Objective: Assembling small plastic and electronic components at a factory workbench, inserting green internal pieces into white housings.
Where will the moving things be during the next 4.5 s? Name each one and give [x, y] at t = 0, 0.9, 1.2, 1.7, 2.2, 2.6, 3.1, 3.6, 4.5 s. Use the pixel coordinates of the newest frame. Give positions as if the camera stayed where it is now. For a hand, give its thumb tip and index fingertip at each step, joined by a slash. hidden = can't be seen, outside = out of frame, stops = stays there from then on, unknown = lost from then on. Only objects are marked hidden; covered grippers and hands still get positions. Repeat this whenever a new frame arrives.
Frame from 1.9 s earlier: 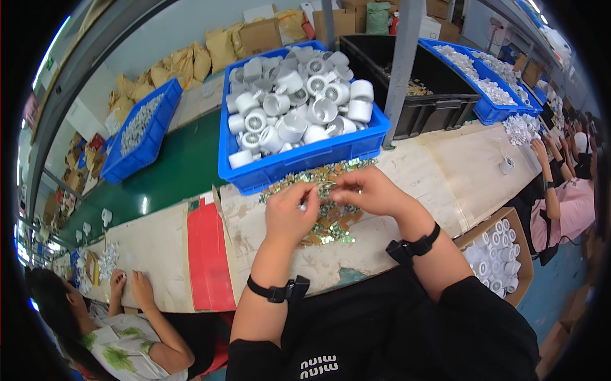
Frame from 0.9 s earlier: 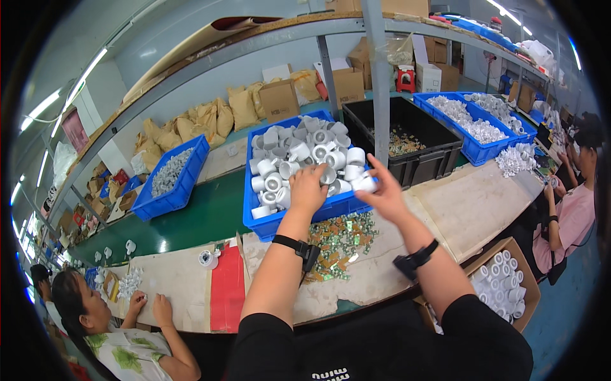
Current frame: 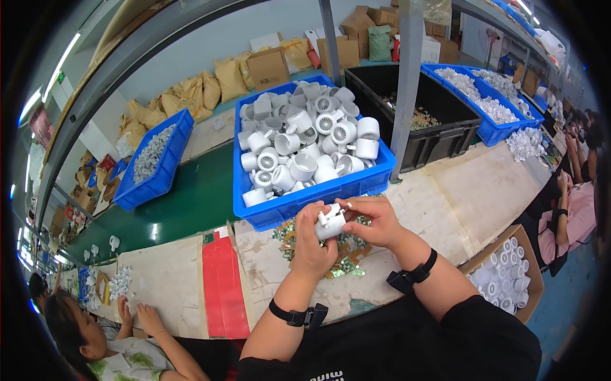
white fan housing: [327, 226] [329, 235] [318, 244] [319, 237] [322, 239] [316, 236] [320, 237] hidden hidden
small green circuit board: hidden hidden hidden hidden [343, 213] [336, 216] [339, 220] [340, 225] hidden
left hand: [330, 232]/[322, 206] [327, 235]/[324, 214] [292, 223]/[307, 216] [295, 209]/[301, 205] [314, 213]/[317, 210] [330, 222]/[329, 220] [334, 226]/[332, 225] [334, 230]/[333, 229] [246, 248]/[241, 243]
right hand: [343, 229]/[338, 204] [342, 237]/[333, 196] [344, 236]/[339, 222] [346, 231]/[350, 219] [343, 224]/[348, 220] [342, 217]/[339, 212] [345, 224]/[344, 222] [345, 227]/[345, 227] [504, 217]/[506, 215]

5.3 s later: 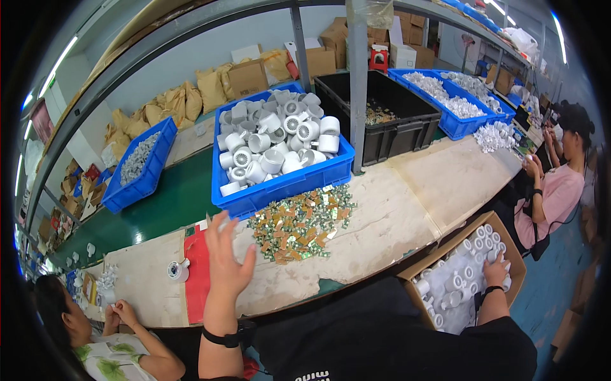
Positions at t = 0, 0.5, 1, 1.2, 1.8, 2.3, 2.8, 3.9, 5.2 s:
handful of white housings: hidden hidden hidden hidden [477, 273] [292, 149] hidden hidden hidden
handful of white housings: hidden hidden hidden hidden hidden hidden hidden [472, 277] [465, 262]
left hand: [250, 246]/[236, 221] [276, 210]/[277, 205] [268, 212]/[269, 211] [257, 211]/[261, 210] [277, 213]/[278, 212] [275, 210]/[276, 211] [281, 211]/[281, 210] [269, 211]/[271, 209] [286, 221]/[288, 217]
right hand: [491, 264]/[507, 253] [490, 267]/[503, 256] [490, 269]/[506, 261] [483, 255]/[494, 252] [463, 272]/[472, 266] [300, 183]/[298, 144] [346, 175]/[341, 162] [460, 282]/[474, 273] [462, 269]/[460, 260]

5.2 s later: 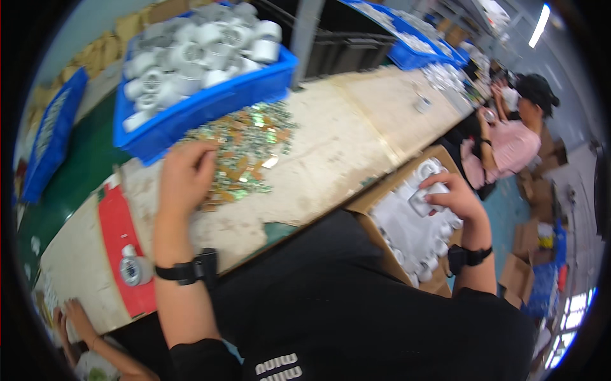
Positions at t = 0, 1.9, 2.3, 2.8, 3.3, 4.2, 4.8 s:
handful of white housings: hidden [428, 259] [435, 257] [436, 251] [334, 101] hidden hidden
white fan housing assembly: [134, 270] [134, 270] [134, 270] [134, 270] [134, 270] [166, 193] [204, 145]
left hand: [208, 155]/[210, 150] [189, 173]/[193, 168] [181, 167]/[183, 160] [197, 167]/[201, 165] [193, 167]/[193, 161] [157, 191]/[152, 169] [180, 130]/[187, 121]
right hand: [425, 200]/[421, 190] [408, 262]/[421, 270] [430, 255]/[436, 255] [431, 254]/[430, 246] [338, 148]/[329, 102] [220, 106]/[220, 103] [255, 151]/[254, 148]

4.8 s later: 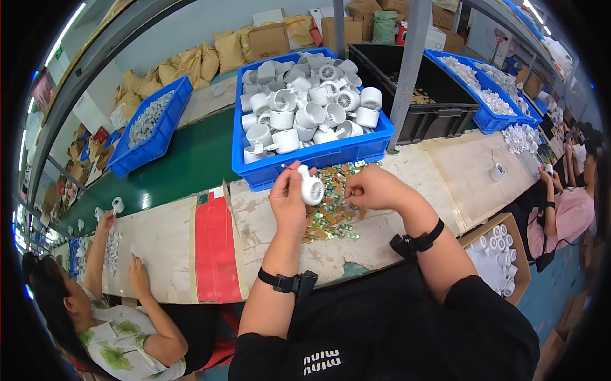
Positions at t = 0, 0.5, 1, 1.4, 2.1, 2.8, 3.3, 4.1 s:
white fan housing assembly: [311, 189] [328, 212] hidden hidden [320, 206] [317, 206] [322, 208] [324, 208]
small green circuit board: hidden [343, 202] [340, 187] [341, 193] [339, 188] [339, 186] [343, 190] [341, 191]
left hand: [293, 172]/[298, 164] [323, 187]/[325, 182] [334, 196]/[331, 194] [335, 199]/[334, 197] [334, 197]/[331, 194] [333, 195]/[330, 193] [335, 199]/[334, 198] [336, 198]/[335, 197]
right hand: [351, 202]/[350, 198] [348, 200]/[342, 197] [345, 185]/[348, 185] [346, 195]/[346, 193] [342, 187]/[345, 187] [344, 183]/[345, 181] [350, 188]/[347, 186] [347, 193]/[348, 192]

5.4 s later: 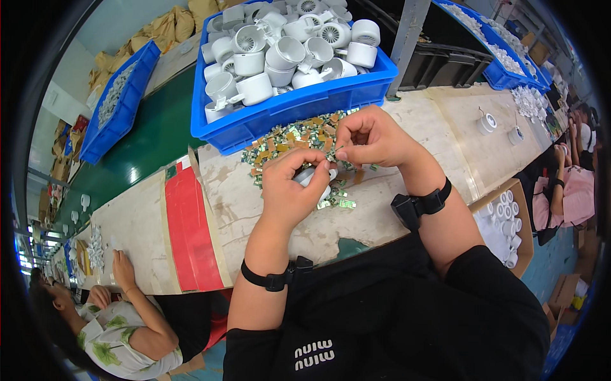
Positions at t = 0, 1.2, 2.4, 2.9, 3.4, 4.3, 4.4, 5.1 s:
white wired fan insert: [487, 123] [487, 123] [344, 102] [325, 129] [326, 138] hidden hidden hidden
white fan housing: hidden hidden [312, 126] [312, 142] [317, 147] [297, 156] [297, 156] [303, 157]
small green circuit board: hidden hidden hidden hidden hidden hidden [328, 127] [318, 137]
left hand: [327, 164]/[325, 160] [190, 184]/[188, 184] [323, 139]/[311, 107] [323, 153]/[306, 118] [328, 157]/[321, 117] [277, 120]/[284, 117] [287, 123]/[292, 122] [310, 141]/[308, 139]
right hand: [338, 158]/[346, 157] [406, 126]/[407, 107] [330, 123]/[338, 78] [330, 157]/[319, 112] [330, 155]/[320, 105] [322, 148]/[321, 142] [331, 136]/[327, 138] [327, 140]/[319, 128]

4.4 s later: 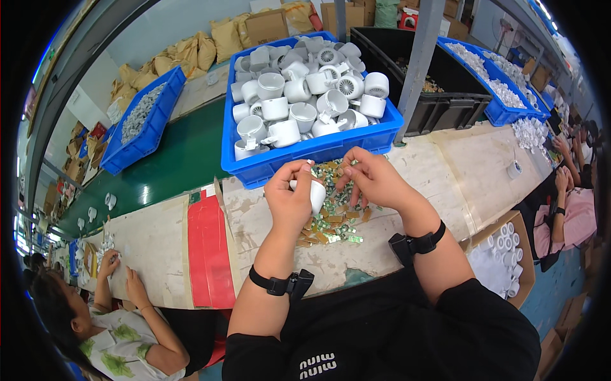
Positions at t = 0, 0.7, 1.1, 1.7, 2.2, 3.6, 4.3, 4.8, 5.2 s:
white wired fan insert: [514, 170] [514, 170] [514, 170] [514, 170] [510, 169] [340, 194] hidden hidden hidden
white fan housing: hidden hidden hidden hidden hidden [330, 201] [316, 203] [319, 203] [322, 205]
left hand: [307, 165]/[312, 164] [326, 182]/[325, 180] [329, 184]/[328, 185] [229, 203]/[228, 196] [192, 198]/[179, 183] [348, 212]/[330, 165] [296, 176]/[310, 170] [336, 187]/[335, 186] [336, 191]/[335, 188]
right hand: [344, 178]/[340, 179] [341, 182]/[334, 171] [341, 182]/[337, 174] [353, 193]/[351, 165] [506, 169]/[520, 164] [350, 211]/[335, 182] [354, 217]/[356, 210] [352, 180]/[353, 176] [348, 183]/[352, 183]

